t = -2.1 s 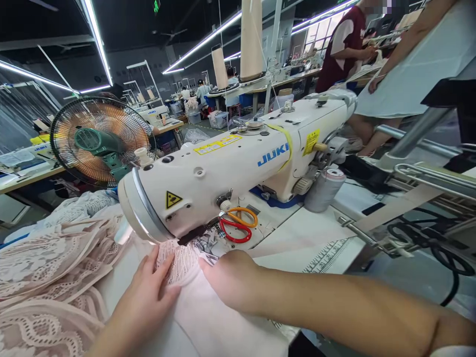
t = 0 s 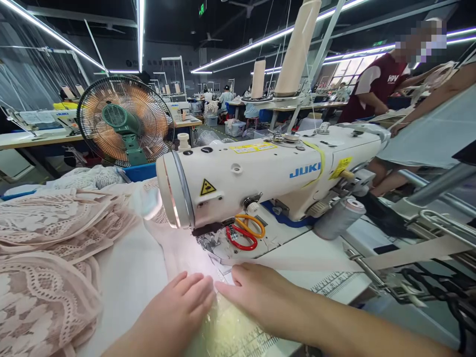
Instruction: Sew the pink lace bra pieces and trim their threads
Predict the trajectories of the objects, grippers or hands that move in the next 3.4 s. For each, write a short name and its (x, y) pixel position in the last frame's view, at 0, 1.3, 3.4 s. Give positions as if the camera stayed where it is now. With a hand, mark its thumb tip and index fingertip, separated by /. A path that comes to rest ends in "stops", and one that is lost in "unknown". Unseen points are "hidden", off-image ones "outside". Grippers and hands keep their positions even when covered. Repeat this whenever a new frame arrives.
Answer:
pink lace bra piece: (178, 248) (157, 214) hidden
left hand: (203, 308)/(216, 296) (183, 254)/(192, 246) unknown
right hand: (249, 304)/(227, 294) (230, 293)/(205, 257) outside

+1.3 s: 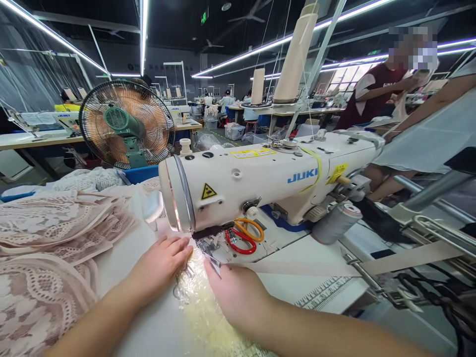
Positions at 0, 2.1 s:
right hand: (230, 297)/(205, 261) outside

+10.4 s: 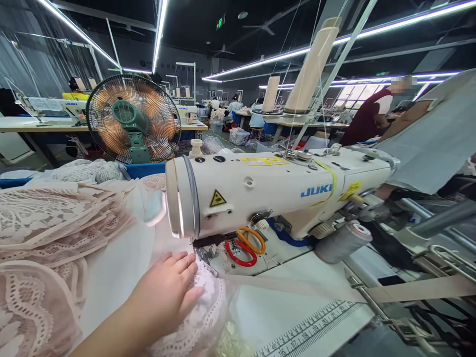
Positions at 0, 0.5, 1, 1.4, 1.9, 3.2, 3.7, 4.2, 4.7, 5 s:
pink lace bra piece: (201, 312) (196, 307) (174, 308) (166, 290) (162, 302) (158, 328) (169, 312) (183, 304) (184, 303) (183, 299)
left hand: (197, 286)/(198, 266) (195, 278)/(189, 252) (158, 281)/(185, 272) (188, 316)/(205, 302) (185, 288)/(201, 287) (180, 297)/(176, 305) (165, 277)/(175, 277) (177, 266)/(188, 261) (182, 253)/(187, 253) (174, 243)/(182, 243)

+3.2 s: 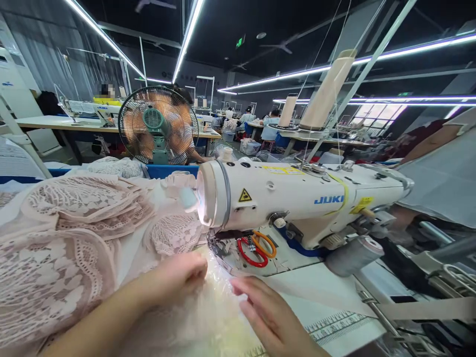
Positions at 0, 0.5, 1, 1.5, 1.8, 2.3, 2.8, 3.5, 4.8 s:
pink lace bra piece: (182, 302) (188, 294) (199, 290) (199, 290) (199, 286) (199, 284) (193, 276) (196, 266) (195, 242)
left hand: (199, 281)/(196, 287) (184, 264)/(192, 266) (195, 257)/(203, 255) (199, 246)/(202, 248) (193, 236)/(198, 238) (182, 281)/(181, 246) (184, 254)/(179, 227) (186, 234)/(174, 233) (201, 291)/(214, 285)
right hand: (245, 303)/(227, 282) (220, 302)/(224, 316) (228, 296)/(224, 299) (226, 284)/(225, 285) (237, 296)/(225, 282) (247, 302)/(230, 288) (234, 300)/(212, 258) (245, 309)/(214, 263) (252, 313)/(233, 299)

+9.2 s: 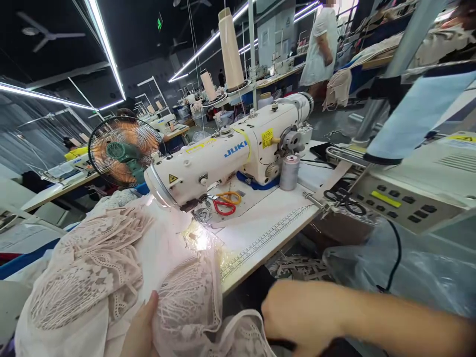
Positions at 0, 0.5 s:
pink lace bra piece: (197, 312) (207, 291)
left hand: (159, 293)/(163, 283) (191, 278)/(191, 276)
right hand: (266, 347)/(271, 336) (210, 261)/(221, 261)

